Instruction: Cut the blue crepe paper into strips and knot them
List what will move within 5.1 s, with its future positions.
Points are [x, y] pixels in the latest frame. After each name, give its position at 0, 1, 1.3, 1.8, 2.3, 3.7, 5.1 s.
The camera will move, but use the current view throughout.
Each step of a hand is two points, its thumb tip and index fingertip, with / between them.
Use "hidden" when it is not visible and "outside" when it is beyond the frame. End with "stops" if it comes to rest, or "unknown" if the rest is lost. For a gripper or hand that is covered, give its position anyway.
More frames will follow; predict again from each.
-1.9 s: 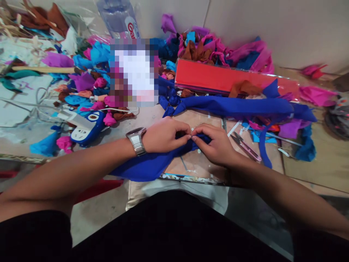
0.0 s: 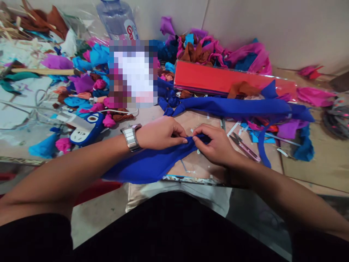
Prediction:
blue crepe paper strip: [158, 160] [158, 160] [158, 153] [159, 154] [163, 154] stops
left hand: [188, 141]/[185, 144] [178, 146]/[179, 148] [165, 139]/[173, 145] [184, 143]/[183, 138] [187, 138]/[185, 141] [181, 140]/[184, 142] [188, 140]/[182, 143]
right hand: [195, 139]/[194, 138] [195, 138]/[191, 136] [194, 138]/[191, 136] [192, 140]/[190, 139] [191, 140]/[189, 138] [191, 139]/[188, 139] [192, 140]/[186, 142]

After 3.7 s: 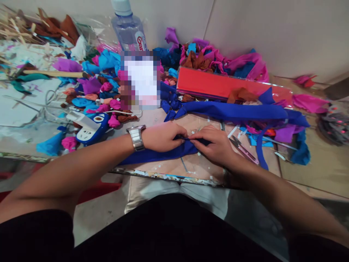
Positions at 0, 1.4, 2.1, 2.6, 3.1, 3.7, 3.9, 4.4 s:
left hand: [183, 141]/[185, 143] [189, 141]/[183, 145] [188, 139]/[183, 142] [191, 138]/[187, 142] stops

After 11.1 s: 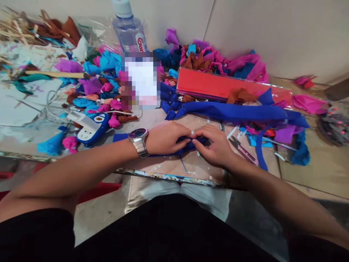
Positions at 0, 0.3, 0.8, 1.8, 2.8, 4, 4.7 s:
blue crepe paper strip: [167, 155] [167, 154] [177, 147] [177, 147] [176, 140] [174, 140] [182, 148]
left hand: [189, 141]/[188, 141] [188, 138]/[188, 140] [186, 136]/[184, 136] [190, 136]/[186, 136] [177, 126]/[179, 126] [177, 126]/[179, 129] [187, 140]/[186, 142]

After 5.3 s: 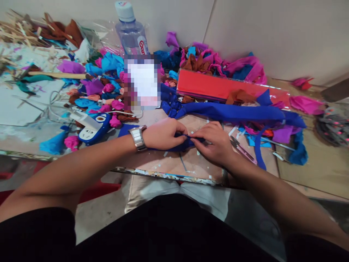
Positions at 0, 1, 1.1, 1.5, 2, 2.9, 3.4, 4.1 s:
blue crepe paper strip: [178, 148] [164, 154] [163, 154] [164, 153] [165, 152] [176, 151] [176, 150] [165, 153]

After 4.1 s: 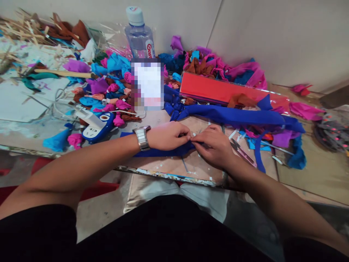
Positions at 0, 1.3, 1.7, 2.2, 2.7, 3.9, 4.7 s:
blue crepe paper strip: [167, 153] [167, 152] [166, 152] [167, 153] [169, 153] [185, 146] [188, 145]
left hand: [191, 138]/[186, 144] [182, 139]/[184, 144] [190, 136]/[183, 141] [192, 138]/[187, 142] [191, 138]/[188, 142] [191, 137]/[188, 138] [190, 141]/[188, 139]

